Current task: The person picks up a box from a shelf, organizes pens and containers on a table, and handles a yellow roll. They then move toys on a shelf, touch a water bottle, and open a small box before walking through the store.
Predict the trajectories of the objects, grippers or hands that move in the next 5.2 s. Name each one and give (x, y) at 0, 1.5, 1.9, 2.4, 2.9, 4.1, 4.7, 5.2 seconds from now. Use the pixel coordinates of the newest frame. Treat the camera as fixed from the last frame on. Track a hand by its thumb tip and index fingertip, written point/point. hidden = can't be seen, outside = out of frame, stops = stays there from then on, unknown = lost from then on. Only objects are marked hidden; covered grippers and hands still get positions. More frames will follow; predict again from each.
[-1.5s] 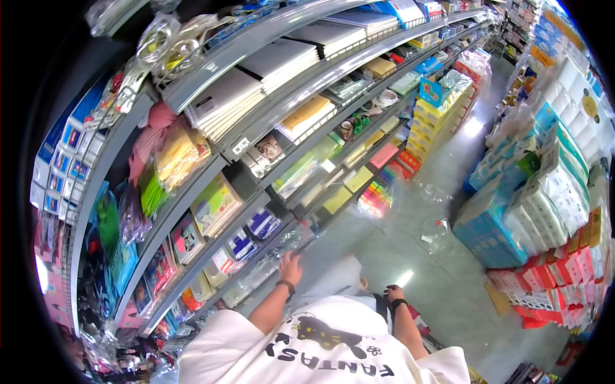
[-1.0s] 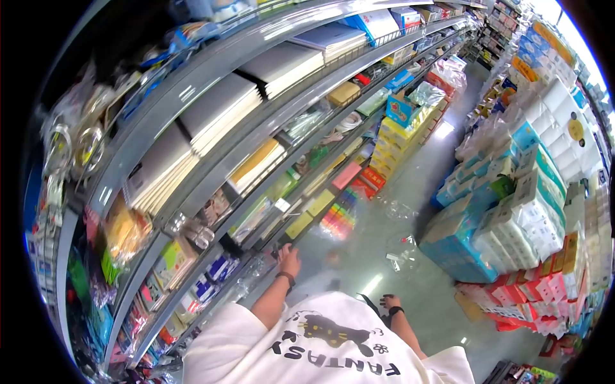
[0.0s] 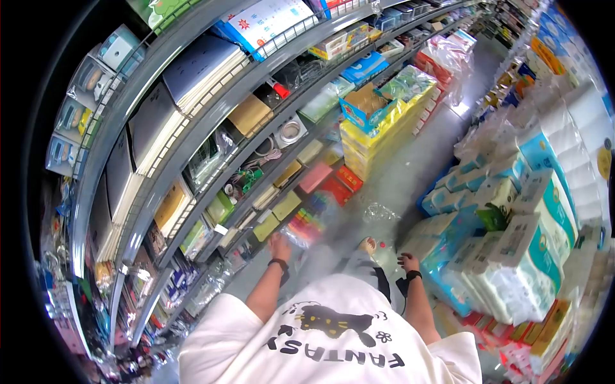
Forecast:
left hand: (288, 244)/(288, 238) (390, 126)/(392, 123) (409, 71)/(406, 66) (397, 56)/(391, 45) (390, 58)/(381, 45) (386, 60)/(380, 46) (391, 53)/(389, 49) (404, 55)/(400, 49)
right hand: (404, 256)/(401, 253) (436, 150)/(434, 150) (439, 122)/(436, 123) (454, 110)/(451, 110) (458, 113)/(455, 113) (458, 118)/(455, 118) (458, 122)/(455, 121) (466, 119)/(463, 120)

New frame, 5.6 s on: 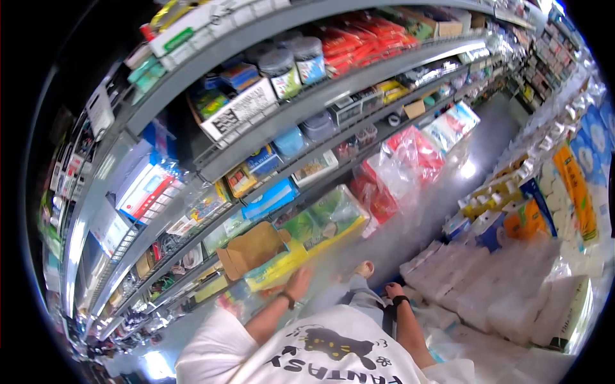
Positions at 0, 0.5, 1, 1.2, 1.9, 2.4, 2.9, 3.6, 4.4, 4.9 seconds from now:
left hand: (306, 279)/(310, 272) (289, 283)/(290, 280) (292, 295)/(293, 294) (286, 297)/(286, 296) (328, 258)/(329, 258) (353, 243)/(351, 244) (355, 225)/(355, 224) (343, 305)/(343, 303) (303, 335)/(302, 332) (307, 364)/(306, 361)
right hand: (386, 286)/(384, 285) (372, 264)/(370, 261) (365, 277)/(363, 274) (371, 275)/(374, 267) (404, 235)/(402, 234) (436, 217)/(431, 217) (433, 213)/(430, 215) (399, 221)/(399, 218) (356, 252)/(358, 253) (312, 289)/(312, 285)

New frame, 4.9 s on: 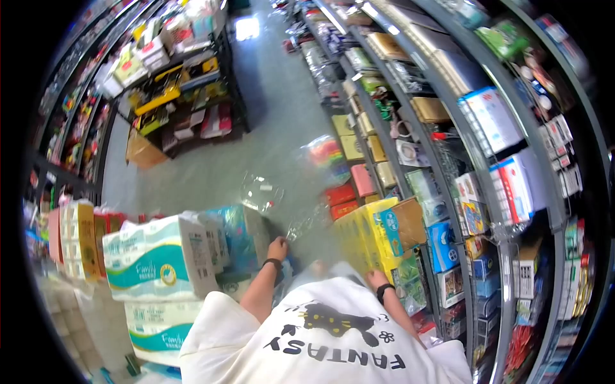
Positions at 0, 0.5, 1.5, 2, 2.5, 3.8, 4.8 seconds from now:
left hand: (284, 242)/(285, 241) (276, 243)/(277, 241) (235, 179)/(233, 181) (201, 94)/(200, 95) (205, 52)/(202, 55) (214, 39)/(209, 42) (213, 39)/(207, 42)
right hand: (368, 274)/(368, 273) (345, 218)/(343, 219) (296, 105)/(294, 108) (263, 62)/(261, 63) (251, 29)/(250, 30) outside/(190, 1) (181, 16)/(179, 15)

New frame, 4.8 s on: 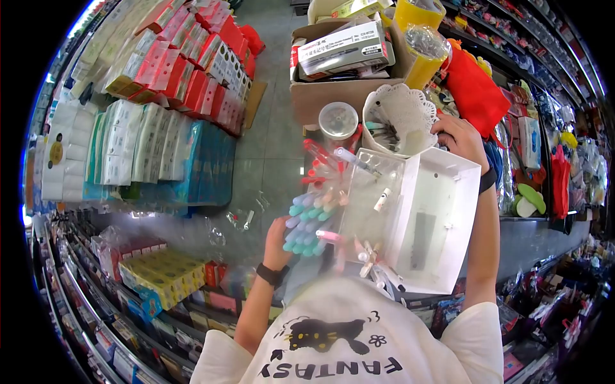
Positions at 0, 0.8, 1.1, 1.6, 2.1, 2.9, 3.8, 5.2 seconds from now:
white scalloped plastic basket: (399, 123) (440, 123) (483, 133) (494, 178) (476, 201) stops
left hand: (299, 235)/(295, 220) (297, 232)/(295, 219) (299, 232)/(299, 221) (295, 233)/(295, 226) (297, 234)/(297, 226) (300, 233)/(297, 220) (304, 240)/(296, 221) (309, 242)/(309, 225)
right hand: (442, 137)/(439, 130) (479, 148)/(478, 140) (508, 168)/(511, 161) (507, 204)/(510, 201) (486, 230)/(491, 225) (486, 239)/(506, 227) (416, 244)/(419, 231) (431, 243)/(439, 223)

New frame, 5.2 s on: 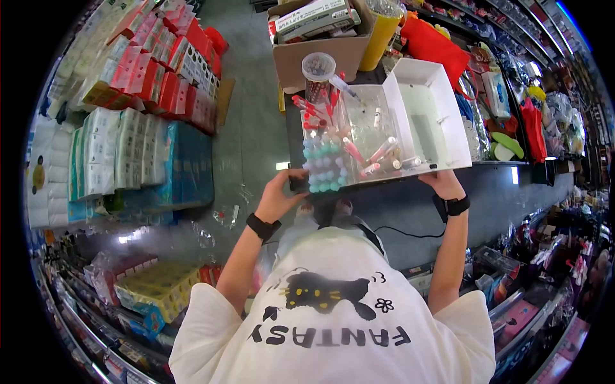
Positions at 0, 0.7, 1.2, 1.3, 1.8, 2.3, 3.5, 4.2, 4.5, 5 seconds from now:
yellow plastic-wrapped roll: (381, 33) (381, 33) (381, 33) (381, 33) (381, 33) (381, 33) (380, 21) (383, 12) (378, 18) (379, 10)
left hand: (304, 193)/(302, 174) (305, 194)/(298, 180) (304, 195)/(303, 176) (304, 196)/(304, 175) (298, 197)/(298, 171) (294, 215)/(277, 209) (376, 221)/(369, 218) (392, 224)/(388, 221) (392, 228)/(388, 225) (391, 215)/(387, 213)
right hand: (420, 178)/(424, 159) (422, 182)/(425, 155) (421, 180)/(424, 158) (419, 182)/(423, 159) (418, 183)/(423, 161) (490, 164)/(494, 152) (369, 51)/(378, 29) (366, 42)/(375, 17) (363, 49)/(368, 23) (469, 125)/(461, 118)

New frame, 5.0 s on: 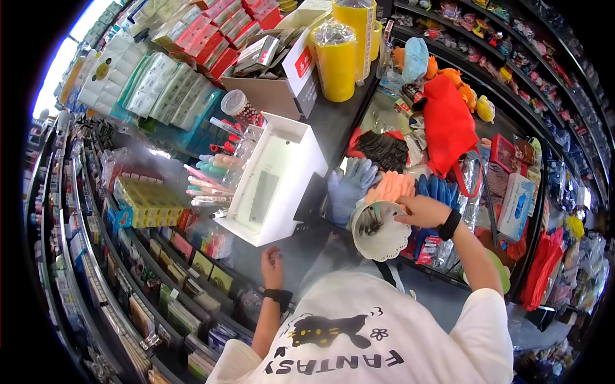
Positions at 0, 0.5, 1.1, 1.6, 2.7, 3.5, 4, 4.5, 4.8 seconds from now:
white scalloped plastic basket: (381, 228) (377, 130) (326, 101) (321, 101) (300, 99) stops
left hand: (277, 254)/(276, 249) (275, 258)/(274, 253) (272, 267)/(269, 262) (274, 266)/(272, 261) (191, 252)/(190, 247) (157, 165)/(158, 160) (187, 125)/(190, 121) (194, 85)/(198, 82) (196, 78)/(200, 76)
right hand: (399, 219)/(401, 207) (412, 124)/(413, 132) (351, 81)/(358, 98) (347, 80)/(350, 98) (244, 249)/(247, 248) (169, 176)/(173, 173) (187, 153)/(191, 152) (185, 100)/(191, 98) (189, 94)/(194, 93)

